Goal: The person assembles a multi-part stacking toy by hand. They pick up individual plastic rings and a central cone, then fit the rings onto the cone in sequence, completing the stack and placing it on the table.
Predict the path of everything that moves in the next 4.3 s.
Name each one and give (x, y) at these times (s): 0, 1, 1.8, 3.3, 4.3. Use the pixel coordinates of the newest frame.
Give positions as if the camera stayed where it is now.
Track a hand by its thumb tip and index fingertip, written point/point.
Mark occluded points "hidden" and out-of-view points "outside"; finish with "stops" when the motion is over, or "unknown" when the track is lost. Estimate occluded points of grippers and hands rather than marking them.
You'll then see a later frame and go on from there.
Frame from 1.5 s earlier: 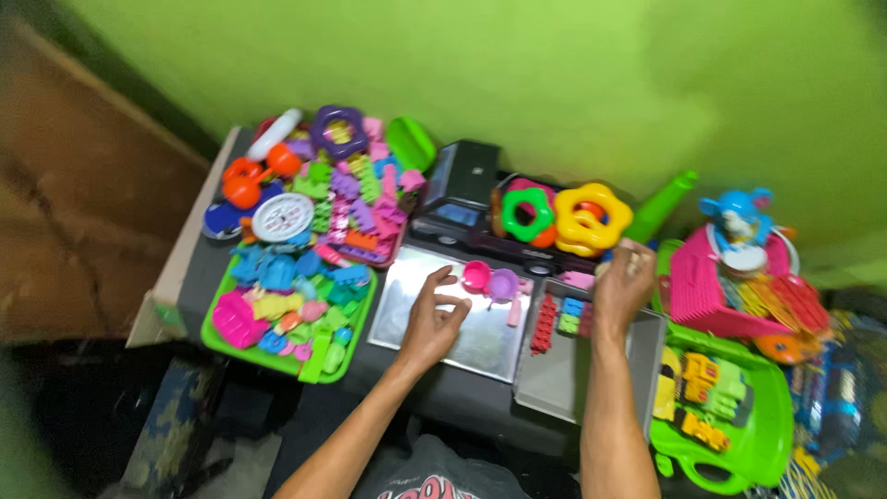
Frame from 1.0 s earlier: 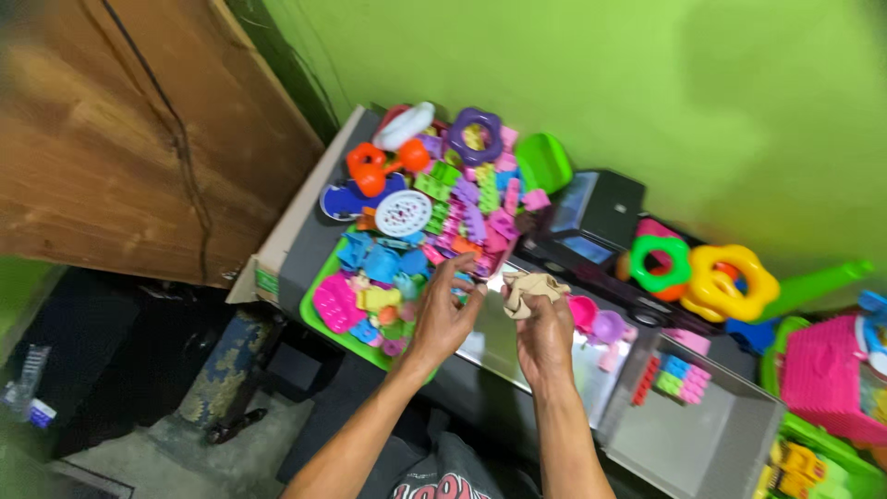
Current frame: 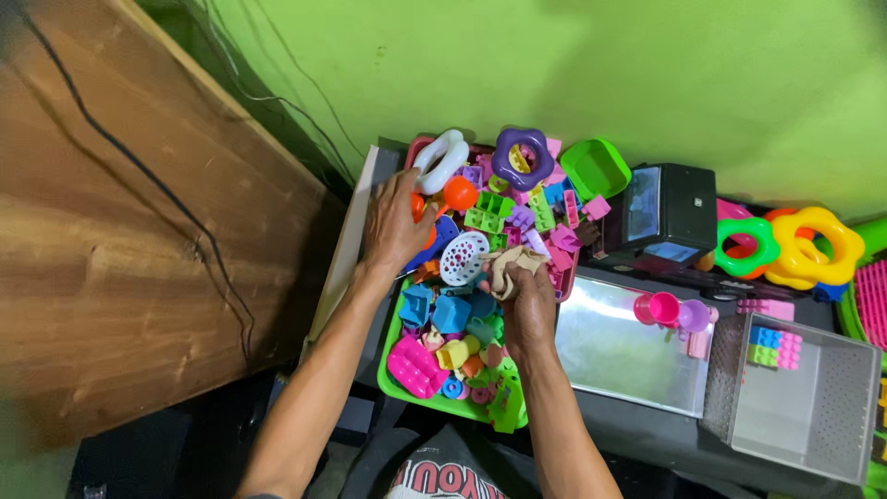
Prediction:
beige cloth: (513, 268) (566, 275) (711, 350) (876, 440) outside
white flower-shaped ring: (441, 161) (564, 264) (626, 358) (782, 403) (841, 440)
left hand: (431, 206)/(416, 168) (532, 266)/(544, 254) (635, 305)/(635, 308) outside/(849, 371) (833, 487)/outside
right hand: (513, 266)/(506, 251) (557, 268)/(575, 242) (703, 355)/(678, 347) (871, 452)/(837, 425) outside/(873, 460)

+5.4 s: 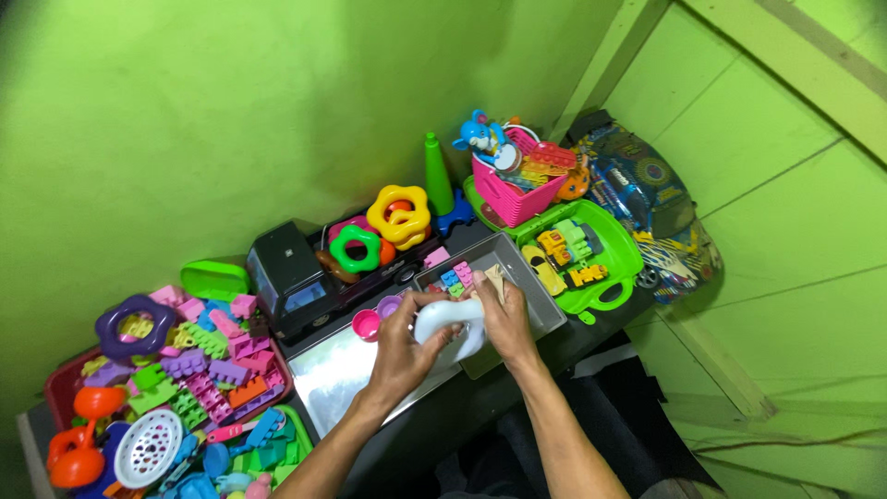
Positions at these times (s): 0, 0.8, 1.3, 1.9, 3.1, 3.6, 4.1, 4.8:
beige cloth: (492, 283) (565, 253) (506, 251) (457, 238) (462, 234) (491, 237) (461, 259) (409, 299)
white flower-shaped ring: (450, 326) (537, 287) (482, 277) (448, 271) (470, 289) (448, 280) (393, 269) (395, 267)
left hand: (458, 329)/(446, 303) (556, 299)/(525, 243) (486, 271)/(468, 248) (455, 269)/(419, 242) (464, 274)/(436, 256) (442, 267)/(430, 254) (379, 285)/(378, 254) (367, 281)/(369, 257)
right hand: (478, 275)/(466, 296) (556, 246)/(538, 262) (497, 249)/(479, 241) (446, 236)/(430, 240) (451, 228)/(445, 247) (479, 226)/(468, 228) (395, 270)/(375, 252) (412, 297)/(388, 277)

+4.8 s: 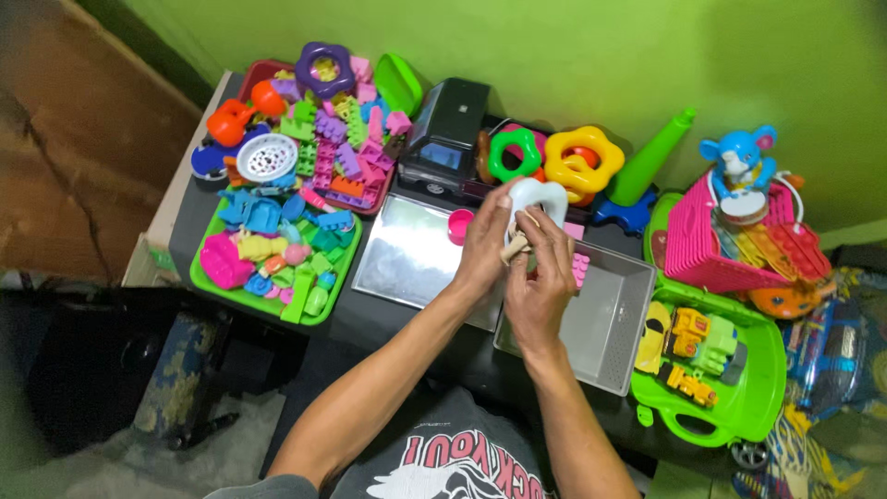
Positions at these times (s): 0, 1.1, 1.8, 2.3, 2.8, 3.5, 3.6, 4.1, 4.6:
beige cloth: (517, 247) (591, 203) (600, 251) (576, 221) (605, 253) (579, 253) (600, 248) (579, 214) (620, 245)
white flower-shaped ring: (535, 212) (538, 227) (535, 247) (519, 219) (539, 238) (526, 230) (536, 246) (531, 260) (554, 252)
left hand: (503, 200)/(524, 184) (499, 196)/(514, 191) (525, 222)/(528, 214) (494, 204)/(495, 204) (526, 221)/(532, 222) (506, 220)/(508, 219) (520, 233)/(521, 228) (507, 241)/(521, 238) (531, 250)/(533, 238)
right hand: (521, 249)/(521, 213) (577, 189)/(581, 195) (589, 247)/(587, 246) (562, 212)/(558, 210) (595, 247)/(595, 240) (580, 251)/(582, 241) (596, 238)/(596, 231) (571, 195)/(571, 199) (617, 237)/(624, 227)

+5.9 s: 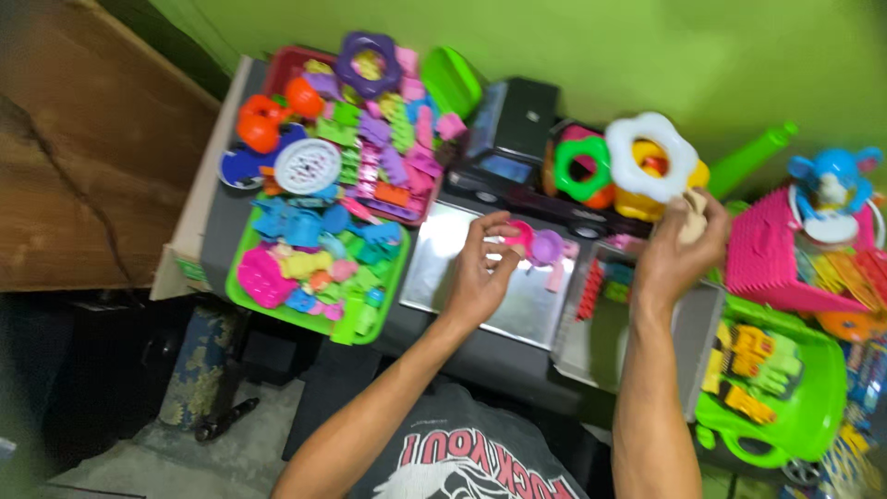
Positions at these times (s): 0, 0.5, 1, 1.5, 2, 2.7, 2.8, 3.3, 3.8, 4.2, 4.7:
beige cloth: (692, 218) (377, 171) (388, 178) (531, 216) (626, 332) (701, 418) (707, 421) (690, 434) (770, 456) (870, 453) (774, 335)
orange dumbbell rattle: (283, 115) (283, 115) (282, 90) (460, 246) (571, 341) (679, 381) (684, 389) (693, 411) (775, 432) (800, 416) (701, 331)
left hand: (522, 251)/(506, 214) (290, 139)/(267, 105) (278, 96)/(278, 83) (458, 252)/(465, 241) (585, 372)/(596, 324) (669, 326)/(693, 343) (683, 337)/(706, 358) (734, 373)/(740, 405) (807, 429)/(813, 408) (786, 377)/(791, 377) (675, 305)/(680, 308)
right hand: (680, 200)/(695, 192) (363, 164)/(366, 163) (386, 166)/(385, 156) (523, 205)/(508, 201) (653, 310)/(631, 301) (706, 418)/(719, 401) (712, 419)/(717, 410) (688, 425)/(728, 422) (787, 450)/(768, 440) outside/(874, 429) (782, 320)/(768, 308)

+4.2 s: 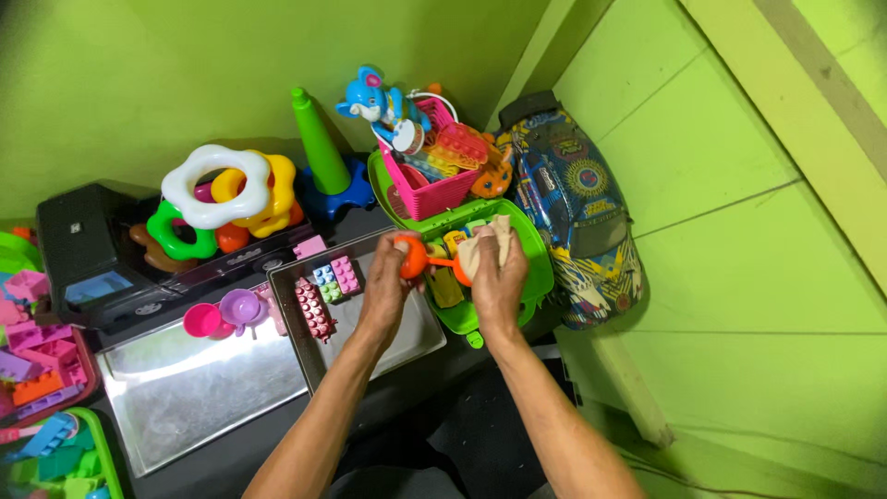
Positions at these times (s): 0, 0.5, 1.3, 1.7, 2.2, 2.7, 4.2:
beige cloth: (485, 247) (390, 220) (215, 258) (195, 278) (125, 235) (80, 267) (140, 299)
orange dumbbell rattle: (438, 261) (344, 260) (186, 260) (165, 256) (107, 206) stops
purple flower-shaped ring: outside outside outside outside outside outside (154, 355)
left hand: (401, 244)/(417, 239) (302, 259)/(316, 257) (176, 284)/(163, 276) (142, 303)/(152, 275) (84, 374)/(14, 362) outside (112, 346)/(131, 327)
right hand: (487, 229)/(479, 228) (382, 206)/(370, 205) (227, 235)/(201, 236) (175, 289)/(174, 264) (117, 234)/(129, 212) (93, 266)/(62, 237) (138, 305)/(142, 294)

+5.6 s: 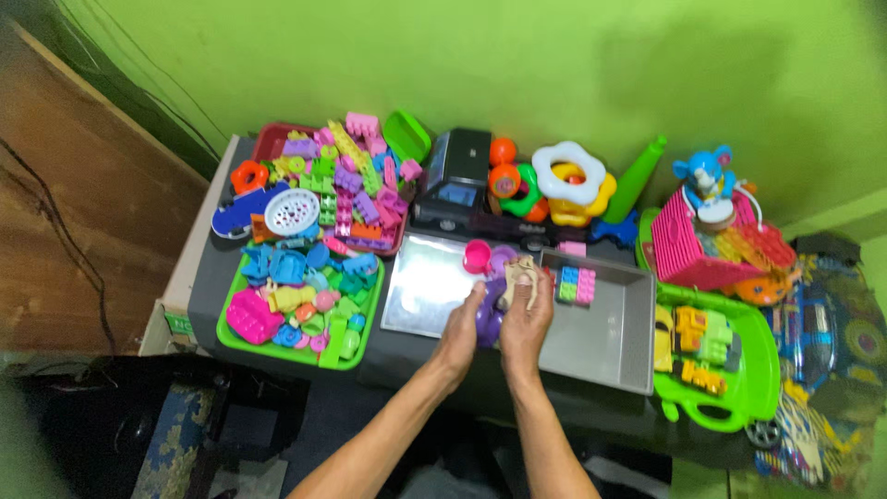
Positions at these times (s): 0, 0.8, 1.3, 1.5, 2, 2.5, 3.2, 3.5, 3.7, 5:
beige cloth: (521, 281) (486, 250) (506, 250) (521, 271) (580, 272) (557, 264) (507, 261) (572, 190) (585, 181) (307, 222)
purple flower-shaped ring: (491, 310) (461, 256) (468, 238) (491, 255) (570, 273) (557, 242) (492, 211) (574, 144) (581, 142) (496, 121)
left hand: (475, 286)/(503, 287) (426, 263)/(453, 252) (452, 235)/(456, 222) (483, 245)/(476, 230) (541, 261)/(547, 255) (542, 244)/(539, 236) (477, 218)/(489, 209) (519, 244)/(496, 217) (519, 258)/(494, 224) (263, 193)/(225, 172)
right hand: (522, 277)/(522, 260) (487, 241)/(474, 235) (518, 241)/(501, 230) (524, 262)/(513, 257) (581, 272)/(569, 252) (561, 268)/(544, 262) (490, 256)/(498, 234) (565, 186)/(575, 164) (574, 181)/(584, 155) (313, 215)/(306, 212)

